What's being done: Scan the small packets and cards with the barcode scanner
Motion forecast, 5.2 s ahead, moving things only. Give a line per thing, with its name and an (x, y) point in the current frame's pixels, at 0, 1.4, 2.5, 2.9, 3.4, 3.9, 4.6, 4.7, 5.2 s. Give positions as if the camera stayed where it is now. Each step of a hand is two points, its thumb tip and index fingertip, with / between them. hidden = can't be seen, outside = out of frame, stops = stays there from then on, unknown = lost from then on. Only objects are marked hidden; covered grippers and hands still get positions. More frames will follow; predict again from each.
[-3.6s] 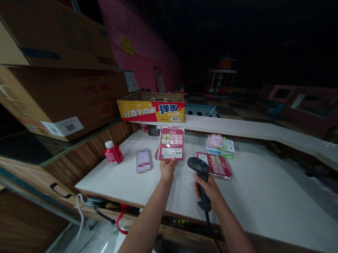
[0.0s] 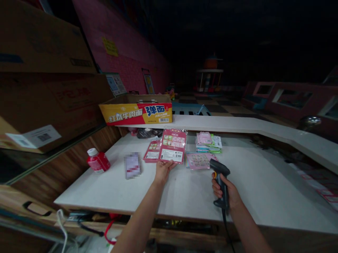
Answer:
black barcode scanner: (222, 181) (211, 179) (220, 179) (220, 178) (221, 178) (221, 178) (202, 180) (197, 180) (193, 178)
red sticker packet: (173, 147) (164, 148) (158, 151) (154, 151) stops
pink sticker packet: (201, 160) (201, 160) (201, 160) (201, 160) (201, 159) (195, 160) (164, 146) stops
left hand: (174, 160)/(171, 156) (168, 158)/(166, 157) (167, 161)/(168, 159) (164, 159)/(166, 156) (193, 162)/(185, 155) (185, 159)/(181, 158) (169, 159)/(165, 156) stops
right hand: (219, 175)/(214, 177) (204, 174)/(204, 176) (216, 174)/(213, 176) (217, 173)/(213, 176) (218, 172)/(213, 174) (218, 171)/(214, 174) (195, 176)/(197, 178) (189, 176)/(192, 179) (184, 174)/(188, 179)

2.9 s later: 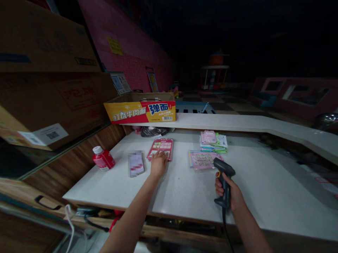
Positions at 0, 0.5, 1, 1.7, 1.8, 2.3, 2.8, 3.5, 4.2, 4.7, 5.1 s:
black barcode scanner: (226, 179) (226, 178) (226, 179) (206, 180) (200, 180) (197, 178) (218, 177) (224, 179) stops
pink sticker packet: (204, 160) (205, 159) (199, 159) (167, 144) (168, 144) (169, 144) (170, 147) (161, 148) (161, 148) (156, 149) (156, 149)
light blue sticker packet: hidden hidden hidden (201, 162) (201, 162) (201, 162) (201, 162) (201, 162) (201, 162) (206, 158) (201, 159)
left hand: (167, 158)/(169, 154) (197, 161)/(188, 154) (188, 158)/(184, 157) (172, 158)/(168, 154) (172, 158)/(168, 154) (172, 158)/(169, 155) (173, 158)/(170, 155) (157, 154)/(157, 160) (169, 160)/(170, 156) (195, 158)/(188, 152) (191, 158)/(186, 157)
right hand: (222, 174)/(218, 176) (223, 172)/(218, 175) (223, 172)/(218, 174) (199, 176)/(201, 178) (192, 176)/(195, 178) (188, 173)/(192, 178) (213, 170)/(210, 174) (222, 172)/(217, 175) (223, 173)/(219, 175) stops

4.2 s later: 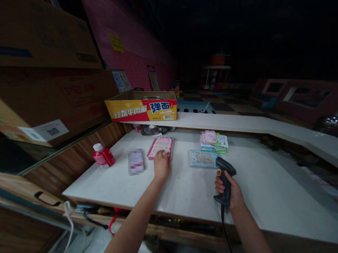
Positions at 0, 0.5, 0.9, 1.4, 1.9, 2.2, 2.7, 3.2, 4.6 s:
black barcode scanner: (226, 179) (226, 178) (226, 177) (224, 179) (194, 181) (195, 179) (209, 177) (224, 177) (225, 177)
light blue sticker packet: (203, 159) (208, 157) (203, 158) (171, 143) (166, 144) (166, 144) (166, 145) (162, 146) (155, 147)
left hand: (170, 159)/(170, 154) (196, 158)/(188, 151) (191, 157)/(186, 156) (174, 158)/(171, 154) (172, 158)/(169, 155) (171, 158)/(168, 154) (171, 158)/(168, 155) (162, 152)/(162, 154) (195, 156)/(189, 152)
right hand: (223, 172)/(220, 175) (223, 170)/(219, 173) (224, 170)/(220, 173) (221, 171)/(217, 174) (186, 176)/(189, 179) (186, 174)/(190, 178) (202, 171)/(202, 174) (221, 171)/(218, 174) (223, 169)/(218, 172)

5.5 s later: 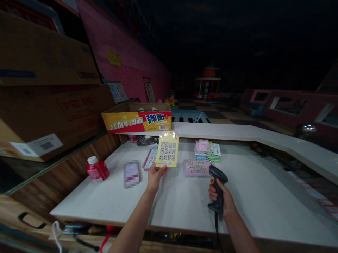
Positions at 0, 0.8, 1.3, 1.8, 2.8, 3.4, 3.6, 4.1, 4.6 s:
black barcode scanner: (219, 187) (185, 185) (191, 185) (214, 187) (220, 186) (220, 185) (220, 185) (217, 188) (186, 192)
yellow sticker packet: (167, 150) (158, 155) (158, 159) (156, 158) (156, 158) (156, 158) (156, 158) (156, 158) hidden
pink sticker packet: (198, 168) (198, 168) (198, 168) (198, 168) (198, 168) (197, 166) (196, 166) (166, 154) (156, 157)
left hand: (167, 166)/(164, 162) (161, 168)/(159, 166) (158, 167)/(158, 167) (154, 168)/(155, 174) (176, 170)/(178, 165) (189, 166)/(184, 162) (187, 165)/(184, 164) (164, 169)/(161, 164) (159, 170)/(156, 165)
right hand: (216, 179)/(213, 182) (176, 180)/(181, 186) (183, 179)/(187, 184) (209, 179)/(207, 183) (218, 179)/(214, 182) (218, 177)/(213, 181) (218, 178)/(213, 182) (212, 180)/(209, 184) (178, 186)/(181, 189)

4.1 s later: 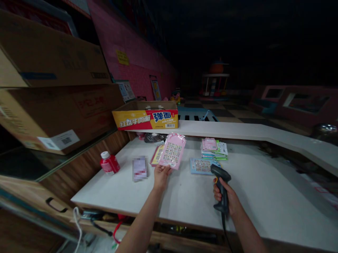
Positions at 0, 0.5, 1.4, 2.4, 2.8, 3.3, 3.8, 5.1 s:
black barcode scanner: (222, 186) (192, 188) (198, 186) (224, 187) (224, 185) (223, 184) (224, 185) (194, 185)
pink sticker packet: (173, 151) (163, 154) (163, 157) (163, 154) stops
light blue sticker packet: (203, 166) (203, 166) (203, 166) (203, 166) (203, 166) (204, 164) (202, 166) (166, 154)
left hand: (171, 165)/(168, 161) (166, 166)/(162, 161) (163, 166)/(161, 164) (168, 172)/(168, 163) (176, 168)/(177, 164) (197, 168)/(189, 159) (192, 165)/(187, 164) (171, 166)/(166, 161)
right hand: (218, 178)/(215, 182) (184, 182)/(187, 185) (190, 181)/(193, 184) (223, 180)/(219, 182) (222, 178)/(218, 181) (221, 177)/(216, 180) (222, 177)/(217, 180) (186, 180)/(190, 184)

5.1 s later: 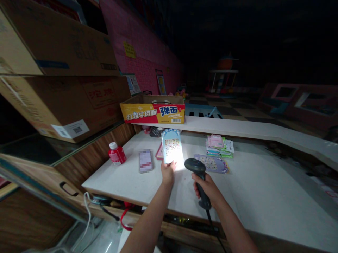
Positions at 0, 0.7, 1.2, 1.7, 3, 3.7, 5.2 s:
black barcode scanner: (200, 179) (222, 180) (229, 180) (230, 180) (231, 180) (207, 181) (226, 181)
purple sticker packet: (212, 164) (212, 164) (212, 164) (212, 164) (206, 157) (179, 148) (172, 144)
left hand: (176, 159)/(171, 154) (172, 157)/(168, 155) (168, 160)/(168, 161) (173, 163)/(173, 156) (194, 160)/(190, 157) (175, 158)/(171, 159) (161, 147)/(158, 147)
right hand: (191, 173)/(195, 177) (216, 171)/(215, 176) (227, 174)/(223, 177) (228, 174)/(224, 177) (229, 172)/(224, 175) (201, 175)/(201, 177) (224, 174)/(220, 177)

